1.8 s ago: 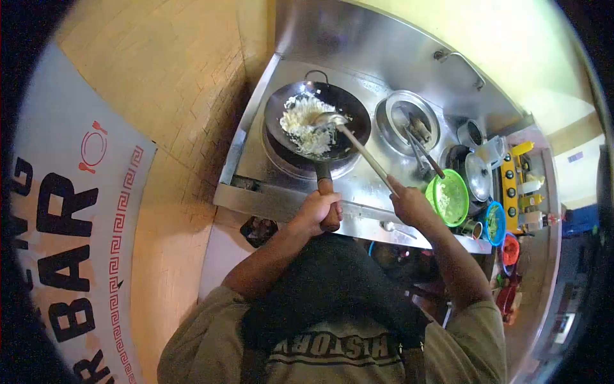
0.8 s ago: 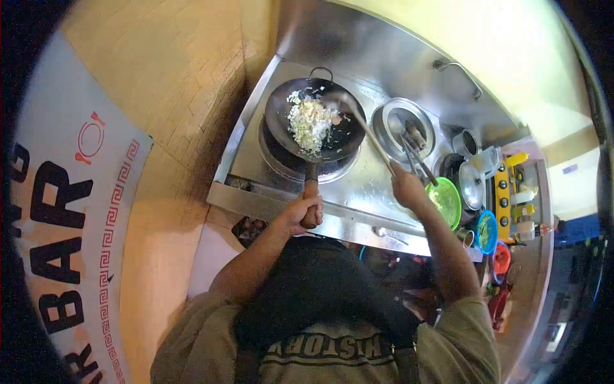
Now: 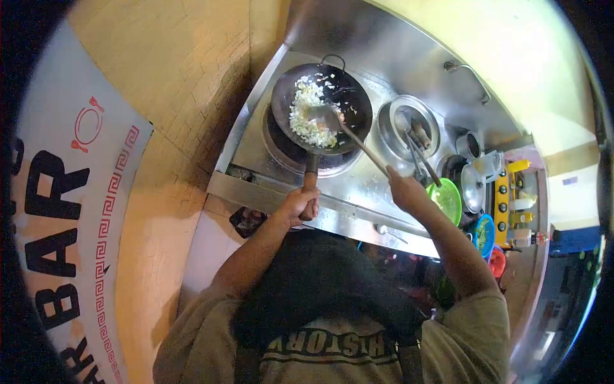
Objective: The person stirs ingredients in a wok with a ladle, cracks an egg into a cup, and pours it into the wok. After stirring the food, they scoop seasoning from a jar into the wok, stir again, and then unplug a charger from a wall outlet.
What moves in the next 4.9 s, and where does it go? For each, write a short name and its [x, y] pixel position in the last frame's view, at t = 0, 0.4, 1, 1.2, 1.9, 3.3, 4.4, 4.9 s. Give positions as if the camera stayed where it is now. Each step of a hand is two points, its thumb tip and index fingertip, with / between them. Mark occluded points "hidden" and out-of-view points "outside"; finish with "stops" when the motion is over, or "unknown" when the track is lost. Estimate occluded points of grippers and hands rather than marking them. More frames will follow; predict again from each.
black wok with wooden handle: [321, 108] [323, 118] [326, 119] [322, 115] [327, 119] [323, 121] [322, 114] [323, 109]
long-handled metal ladle: [359, 143] [356, 142] [369, 145] [367, 162] [381, 145] [365, 143] [378, 139] [348, 121]
left hand: [318, 191]/[317, 194] [333, 198]/[330, 206] [333, 197]/[327, 205] [329, 195]/[326, 198] [340, 201]/[336, 206] [343, 201]/[338, 207] [328, 192]/[326, 197] [315, 194]/[315, 193]
right hand: [390, 179]/[387, 166] [389, 188]/[385, 165] [407, 193]/[401, 168] [409, 210]/[400, 185] [429, 183]/[413, 160] [395, 181]/[388, 159] [411, 181]/[402, 158] [364, 157]/[363, 135]

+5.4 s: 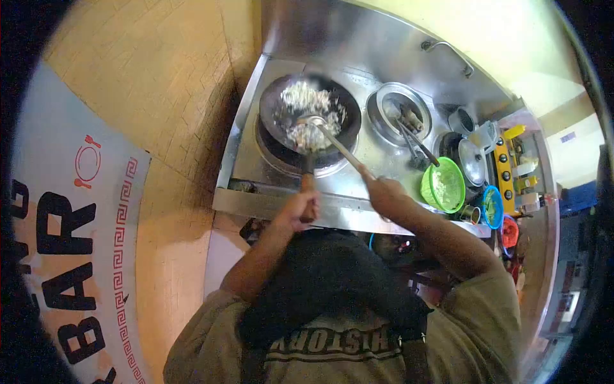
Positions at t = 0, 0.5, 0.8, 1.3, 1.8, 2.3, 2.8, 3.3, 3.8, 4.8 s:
long-handled metal ladle: [345, 152] [349, 163] [383, 138] [347, 139] [332, 122] [348, 151] [363, 122] [345, 140] [351, 139] [357, 151]
left hand: [318, 192]/[317, 196] [324, 195]/[320, 203] [331, 189]/[328, 194] [318, 191]/[317, 194] [318, 192]/[317, 196] [331, 193]/[329, 205] [323, 193]/[321, 197] [318, 195]/[316, 199] [315, 194]/[314, 197] [331, 188]/[328, 195]
right hand: [376, 185]/[366, 165] [377, 198]/[367, 175] [431, 163]/[412, 144] [368, 169]/[367, 159] [358, 155]/[353, 137] [381, 182]/[367, 162] [386, 154]/[384, 138] [365, 158]/[361, 152] [376, 161]/[373, 150] [389, 182]/[381, 162]

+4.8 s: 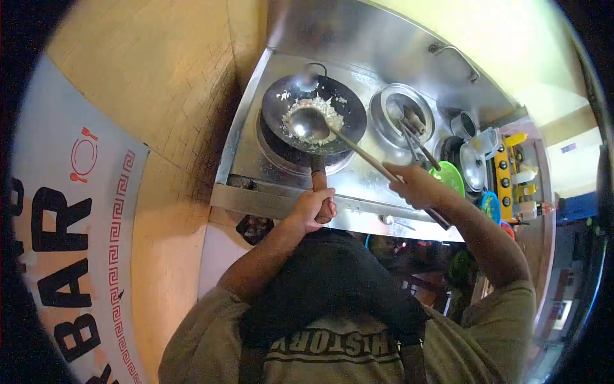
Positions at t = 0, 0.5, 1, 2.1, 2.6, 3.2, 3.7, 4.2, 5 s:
black wok with wooden handle: [314, 114] [313, 114] [315, 110] [324, 117] [326, 120] [316, 112] [313, 110] [315, 111] [319, 113]
long-handled metal ladle: [363, 154] [350, 148] [371, 120] [365, 140] [364, 151] [379, 134] [356, 121] [342, 125] [346, 132]
left hand: [333, 190]/[330, 196] [326, 194]/[324, 200] [323, 191]/[321, 194] [342, 196]/[338, 201] [351, 199]/[349, 205] [335, 192]/[332, 197] [332, 193]/[329, 196] [330, 192]/[328, 196] [338, 191]/[334, 197]
right hand: [393, 187]/[385, 166] [389, 183]/[374, 159] [392, 159]/[389, 138] [394, 178]/[382, 155] [398, 188]/[386, 161] [393, 159]/[388, 150] [378, 156]/[376, 139] [359, 156]/[357, 141] [364, 170]/[363, 150]

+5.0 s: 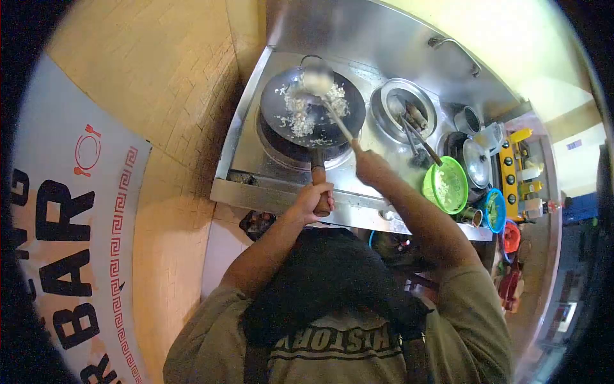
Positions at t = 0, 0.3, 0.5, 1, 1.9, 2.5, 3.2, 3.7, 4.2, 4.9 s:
long-handled metal ladle: [342, 126] [363, 136] [379, 132] [347, 115] [358, 138] [356, 130] [348, 125] [346, 115] [346, 121] [338, 128]
left hand: [333, 184]/[329, 190] [343, 190]/[341, 196] [333, 185]/[331, 192] [321, 187]/[320, 189] [346, 193]/[342, 201] [324, 186]/[322, 190] [321, 187]/[320, 189] [319, 186]/[317, 190] stops
right hand: [360, 163]/[359, 143] [399, 169]/[383, 146] [424, 161]/[404, 139] [370, 148]/[365, 129] [394, 170]/[380, 151] [370, 153]/[369, 141] [362, 143]/[361, 137] [361, 137]/[361, 126] [368, 155]/[368, 139] [356, 162]/[355, 147]

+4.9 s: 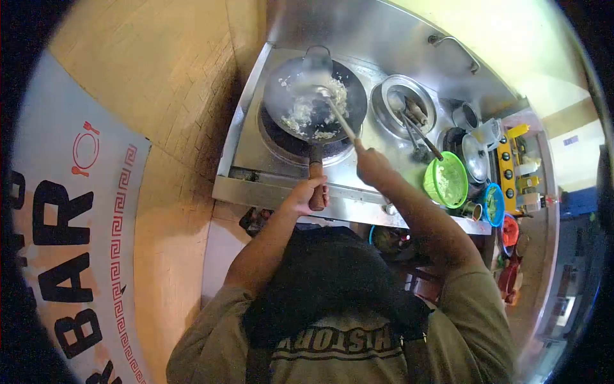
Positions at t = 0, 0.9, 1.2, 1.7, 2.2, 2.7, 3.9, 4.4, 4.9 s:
long-handled metal ladle: [343, 123] [355, 118] [344, 129] [365, 143] [371, 116] [348, 100] [349, 131] [393, 129] [343, 125]
left hand: [325, 177]/[325, 183] [314, 191]/[324, 192] [291, 267]/[287, 265] [332, 192]/[332, 200] [329, 190]/[326, 193] [303, 262]/[299, 258] [314, 193]/[326, 197] [340, 188]/[338, 195] [328, 189]/[326, 191]
right hand: [362, 157]/[360, 143] [375, 157]/[371, 137] [377, 165]/[370, 145] [401, 183]/[389, 159] [405, 153]/[399, 134] [363, 129]/[361, 112] [381, 168]/[372, 146] [438, 154]/[418, 131] [353, 147]/[354, 137]

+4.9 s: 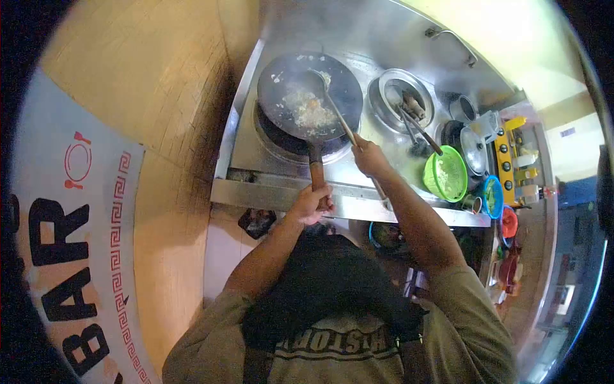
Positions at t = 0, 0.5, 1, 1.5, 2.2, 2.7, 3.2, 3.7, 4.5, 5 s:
black wok with wooden handle: [310, 97] [310, 95] [314, 99] [317, 102] [316, 101] [313, 96] [313, 95] [325, 97] stops
long-handled metal ladle: [343, 123] [341, 120] [354, 133] [363, 124] [400, 116] [351, 123] [357, 119] [361, 152] stops
clear plastic seasoning jar: hidden hidden hidden hidden hidden hidden hidden [519, 290] [523, 295] [544, 300]
round plastic jar lid: hidden hidden hidden hidden hidden hidden hidden [524, 291] [525, 298] [547, 303]
left hand: [329, 189]/[328, 191] [328, 184]/[328, 187] [341, 181]/[338, 186] [348, 184]/[344, 187] [345, 181]/[343, 185] [331, 182]/[327, 181] [329, 177]/[327, 178] [375, 241]/[372, 239] [481, 267]/[482, 259] [512, 281]/[506, 284]
right hand: [354, 144]/[354, 134] [362, 146]/[359, 135] [383, 164]/[379, 152] [391, 162]/[383, 141] [438, 140]/[419, 115] [365, 142]/[363, 134] [375, 143]/[374, 143] [418, 216]/[416, 212] [509, 295]/[508, 297] [507, 296]/[516, 292]

